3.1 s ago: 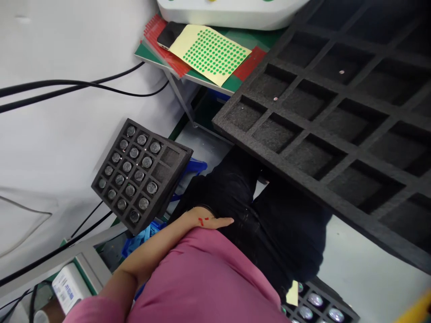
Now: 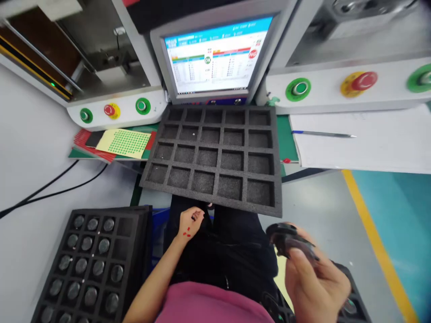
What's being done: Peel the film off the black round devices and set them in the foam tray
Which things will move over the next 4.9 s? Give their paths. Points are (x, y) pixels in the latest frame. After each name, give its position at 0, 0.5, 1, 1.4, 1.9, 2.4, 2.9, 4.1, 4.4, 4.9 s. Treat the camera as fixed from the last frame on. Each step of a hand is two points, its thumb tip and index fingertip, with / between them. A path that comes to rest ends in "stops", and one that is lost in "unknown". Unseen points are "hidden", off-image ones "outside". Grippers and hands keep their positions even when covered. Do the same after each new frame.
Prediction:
black round smartwatch body: (281, 233) (234, 215) (229, 203) (221, 205) (212, 211) (247, 232) (214, 216) (238, 163) stops
black round smartwatch body: (300, 249) (247, 224) hidden hidden hidden hidden hidden (193, 207) (201, 207) (203, 204)
crumpled clear film: hidden hidden (237, 197) (229, 200) (294, 150) (269, 127) stops
clear film strip: hidden hidden hidden hidden hidden hidden hidden (194, 211) (205, 212) (277, 178)
left hand: (214, 213)/(214, 217) (240, 226)/(240, 194) (243, 198)/(241, 187) (235, 195)/(229, 190) (229, 209)/(236, 200) (254, 238)/(263, 223) (218, 218)/(221, 209) (192, 203)/(203, 199) (199, 206)/(208, 198) (205, 200)/(212, 196)
right hand: (284, 244)/(284, 235) (238, 220)/(230, 217) (248, 195)/(248, 190) (245, 202)/(243, 202) (294, 142)/(299, 152) (266, 115)/(275, 120) (273, 170)/(291, 164) (217, 195)/(214, 189) (212, 216)/(210, 226) (276, 174)/(287, 182)

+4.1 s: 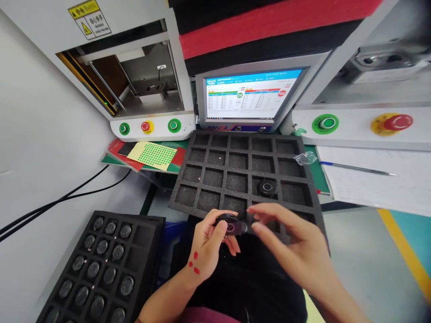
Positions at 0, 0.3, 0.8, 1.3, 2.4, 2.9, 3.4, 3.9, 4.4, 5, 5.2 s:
black round smartwatch body: (230, 224) (239, 225) (240, 222) (243, 236) (229, 225) (235, 213) (233, 217) (230, 224) (248, 241) (241, 239) (247, 243)
clear film strip: (239, 228) (251, 231) (315, 208) (312, 207) (319, 204) (315, 204) stops
small red sticker: hidden hidden hidden hidden hidden hidden hidden (259, 257) (271, 264) (261, 267) (272, 264)
left hand: (232, 220)/(238, 218) (239, 224)/(245, 217) (244, 218)/(247, 217) (252, 231)/(251, 232) (235, 220)/(238, 223) (237, 217)/(237, 209) (230, 216)/(227, 209) (235, 225)/(235, 216) (258, 252)/(257, 229) (251, 242)/(255, 228) (259, 247)/(262, 235)
right hand: (256, 216)/(252, 210) (252, 237)/(251, 247) (314, 203)/(325, 214) (307, 199)/(314, 201) (334, 203)/(334, 201) (236, 257)/(228, 255) (230, 268)/(228, 268) (256, 259)/(261, 262) (271, 262)/(272, 272) (264, 263)/(263, 273) (269, 258)/(268, 270)

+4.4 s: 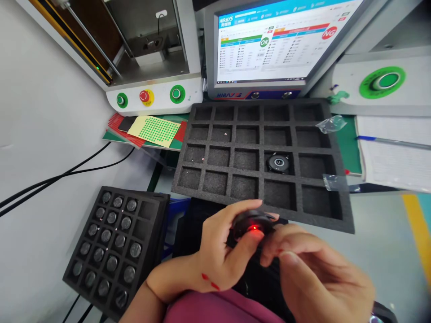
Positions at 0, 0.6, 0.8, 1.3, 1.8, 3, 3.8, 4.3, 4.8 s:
black round smartwatch body: (253, 223) (245, 220) (252, 224) (269, 242) (257, 241) (262, 247) (255, 246) (261, 248) (281, 257)
small red sticker: (280, 250) (267, 253) (282, 250) (283, 272) (265, 275) hidden (268, 253) (254, 253) hidden
left hand: (264, 235)/(266, 211) (258, 225)/(263, 210) (265, 229)/(271, 218) (266, 259)/(277, 223) (263, 269)/(267, 224) (272, 283)/(272, 225) (270, 282)/(270, 223) (271, 273)/(283, 225) (267, 262)/(278, 254)
right hand: (280, 249)/(280, 258) (272, 249)/(268, 259) (279, 245)/(275, 256) (282, 260)/(287, 279) (265, 265)/(272, 281) (269, 259)/(274, 272) (261, 252)/(279, 257) (260, 251)/(260, 228) (263, 253)/(269, 243)

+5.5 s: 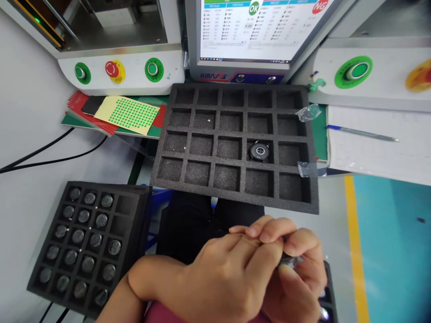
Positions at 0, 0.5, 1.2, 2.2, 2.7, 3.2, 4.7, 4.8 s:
black round smartwatch body: (260, 152) (260, 152) (260, 152) (260, 152) (260, 152) (260, 152) (304, 192) (295, 203)
black round smartwatch body: (288, 260) (279, 251) (273, 245) (223, 149) (223, 136) stops
small red sticker: hidden hidden hidden (218, 142) hidden hidden (221, 126) (221, 126)
left hand: (273, 264)/(278, 246) (274, 257)/(281, 252) (268, 245)/(283, 234) (225, 153)/(221, 156) (233, 139)/(229, 125) (241, 128)/(237, 118) (308, 201)/(311, 186) (297, 212)/(310, 193)
right hand: (283, 259)/(288, 255) (273, 258)/(272, 238) (261, 245)/(273, 238) (284, 199)/(297, 184) (243, 203)/(241, 198) (243, 203)/(239, 210) (341, 227)/(323, 240) (342, 232)/(322, 244)

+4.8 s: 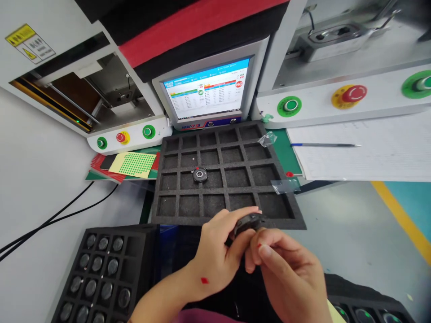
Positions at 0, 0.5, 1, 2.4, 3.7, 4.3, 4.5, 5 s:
black round smartwatch body: (248, 223) (241, 259) (239, 259) (247, 259) (246, 272) (256, 269) (258, 269) (239, 257)
small red sticker: (259, 245) (254, 257) (249, 269) hidden (252, 276) (245, 269) (244, 267) (240, 262)
left hand: (252, 231)/(259, 214) (254, 305)/(261, 238) (260, 310)/(248, 242) (233, 269)/(248, 235) (238, 273)/(251, 237) (249, 284)/(267, 242) (248, 283)/(266, 242) (237, 270)/(254, 238)
right hand: (261, 242)/(258, 255) (251, 266)/(256, 282) (247, 265)/(253, 284) (251, 269)/(257, 285) (261, 280)/(257, 266) (262, 266)/(258, 261) (257, 264)/(258, 268) (246, 265)/(236, 248)

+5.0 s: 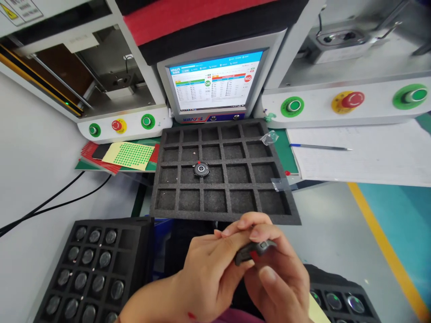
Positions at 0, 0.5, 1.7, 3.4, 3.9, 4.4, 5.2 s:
black round smartwatch body: (256, 251) (254, 266) (240, 242) hidden hidden (263, 197) (229, 159)
black round smartwatch body: (201, 169) (201, 169) (201, 169) (201, 168) (200, 168) (227, 176) (199, 199)
small red sticker: (199, 162) (199, 162) (199, 162) hidden hidden (226, 165) (197, 186)
small red sticker: (255, 256) (254, 269) (235, 244) hidden hidden hidden hidden
left hand: (250, 264)/(268, 232) (245, 271)/(267, 239) (238, 250)/(253, 234) (203, 177)/(199, 163) (201, 176)/(200, 164) (229, 195)/(219, 156) (208, 210)/(189, 186)
right hand: (263, 259)/(253, 242) (264, 271)/(259, 262) (243, 261)/(244, 228) unknown

